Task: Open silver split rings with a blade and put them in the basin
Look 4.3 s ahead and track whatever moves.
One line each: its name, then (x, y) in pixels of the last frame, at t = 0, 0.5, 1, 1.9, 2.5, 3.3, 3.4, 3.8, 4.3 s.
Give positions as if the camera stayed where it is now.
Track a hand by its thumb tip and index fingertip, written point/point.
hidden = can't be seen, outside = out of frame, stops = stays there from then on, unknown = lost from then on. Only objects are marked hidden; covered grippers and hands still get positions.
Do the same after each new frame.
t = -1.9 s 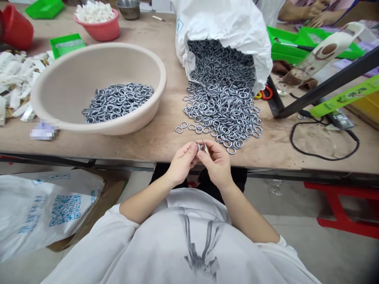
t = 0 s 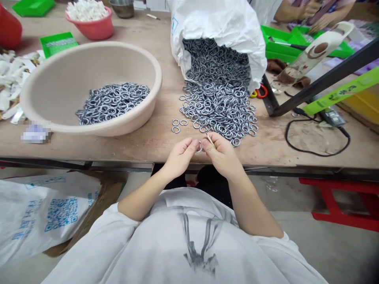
small knife with cream handle: (210, 140) (200, 152) (199, 152) (203, 134) (205, 140) (195, 131) (194, 130) (176, 122) (203, 139)
handful of silver split rings: hidden hidden hidden hidden (188, 153) (186, 162) (175, 158) (162, 152) (184, 147)
silver split ring: (175, 129) (175, 129) (175, 129) (193, 142) (191, 144) (192, 155) (179, 150) hidden hidden
left hand: (202, 141)/(198, 153) (199, 138)/(193, 151) (198, 139)/(192, 153) (184, 138)/(180, 145) (196, 137)/(191, 151) (195, 148)/(188, 162) (186, 145)/(180, 157) (168, 142)/(172, 141) (196, 139)/(193, 149)
right hand: (199, 140)/(202, 147) (198, 154)/(201, 161) (194, 153)/(202, 162) (194, 135)/(193, 140) (200, 143)/(199, 148) (201, 130)/(204, 140) (189, 129)/(192, 131) (174, 126)/(176, 121) (192, 138)/(192, 144)

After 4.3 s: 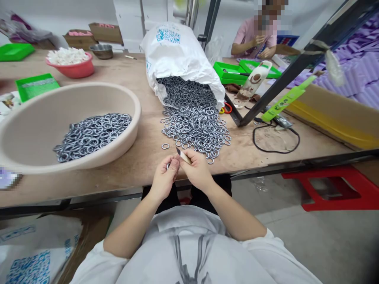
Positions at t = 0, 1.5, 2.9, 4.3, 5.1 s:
small knife with cream handle: (184, 156) (170, 161) (188, 158) (181, 145) (184, 157)
handful of silver split rings: (169, 166) (161, 180) (175, 176) (162, 176) (174, 173)
silver split ring: (165, 146) (165, 146) (177, 160) hidden hidden
left hand: (178, 158)/(178, 167) (162, 162)/(163, 175) (180, 160)/(180, 168) (166, 165)/(169, 160) (178, 159)/(180, 167)
right hand: (175, 158)/(176, 162) (163, 161)/(168, 161) (177, 163)/(172, 160) (181, 147)/(184, 146) unknown

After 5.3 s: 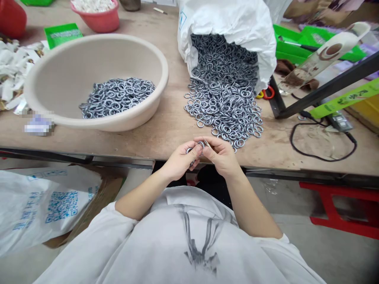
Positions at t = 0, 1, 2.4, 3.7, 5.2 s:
small knife with cream handle: (209, 147) hidden (206, 144) (218, 132) (214, 139)
handful of silver split rings: (191, 155) (196, 162) (195, 150) (185, 146) (198, 152)
left hand: (205, 145)/(202, 153) (203, 146)/(197, 159) (200, 139)/(196, 152) (193, 137)/(195, 138) (206, 140)/(198, 154)
right hand: (200, 150)/(196, 142) (213, 136)/(213, 149) (200, 143)/(197, 139) (209, 132)/(208, 137) (206, 143)/(202, 145)

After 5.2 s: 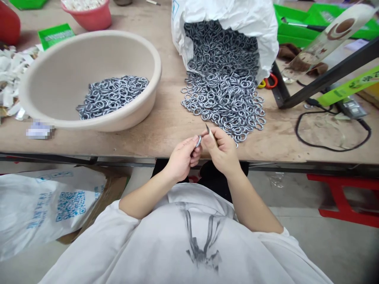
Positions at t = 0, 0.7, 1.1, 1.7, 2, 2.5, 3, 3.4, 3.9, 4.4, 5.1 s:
small knife with cream handle: (211, 134) (218, 121) (220, 116) (217, 137) (208, 142) (202, 147) (212, 127) (210, 124) (209, 142) (200, 146) (213, 122)
handful of silver split rings: (195, 148) (198, 152) (184, 143) hidden hidden hidden (192, 148) (181, 143) (190, 149) (189, 149) (190, 145)
silver split ring: hidden hidden hidden (202, 125) (202, 125) (202, 125) (204, 126) (200, 131) (194, 139) (192, 139) (192, 141)
left hand: (203, 135)/(196, 150) (205, 142)/(197, 157) (190, 133)/(192, 133) (202, 134)/(199, 144) (202, 134)/(201, 145) (191, 130)/(191, 148) (194, 135)/(194, 152) (182, 125)/(189, 134) (198, 132)/(195, 143) (195, 132)/(193, 146) (195, 134)/(195, 145)
right hand: (203, 138)/(200, 141) (214, 121)/(217, 130) (214, 116)/(216, 119) (201, 140)/(199, 134) (194, 147)/(198, 137) (198, 150)/(205, 156) (202, 128)/(206, 132) (203, 125)/(204, 129) (193, 143)/(196, 137) (194, 149)/(199, 152) (200, 126)/(205, 127)

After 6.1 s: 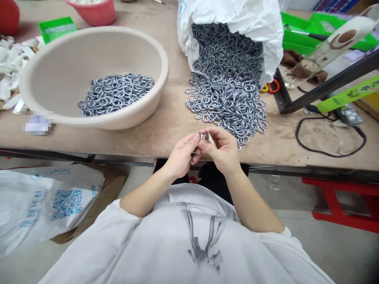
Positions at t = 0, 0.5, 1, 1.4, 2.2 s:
small knife with cream handle: (211, 140) (201, 147) (210, 134) (199, 116) (207, 140)
handful of silver split rings: (194, 151) (193, 151) (197, 152) (183, 146) (195, 145)
left hand: (203, 133)/(199, 145) (200, 133)/(196, 147) (206, 141)/(199, 153) (188, 134)/(190, 133) (201, 134)/(195, 147)
right hand: (201, 140)/(203, 134) (194, 150)/(204, 155) (210, 135)/(215, 149) (195, 120)/(198, 119) (205, 139)/(204, 148)

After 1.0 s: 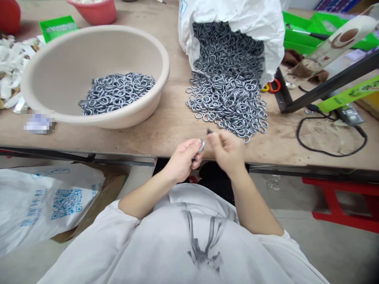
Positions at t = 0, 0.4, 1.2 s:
small knife with cream handle: (211, 133) (199, 116) (208, 139)
handful of silver split rings: (198, 151) (183, 145) (196, 144)
left hand: (206, 139)/(199, 152) (188, 133)/(190, 132) (202, 133)/(196, 146)
right hand: (210, 134)/(215, 148) (196, 120)/(198, 118) (206, 138)/(204, 147)

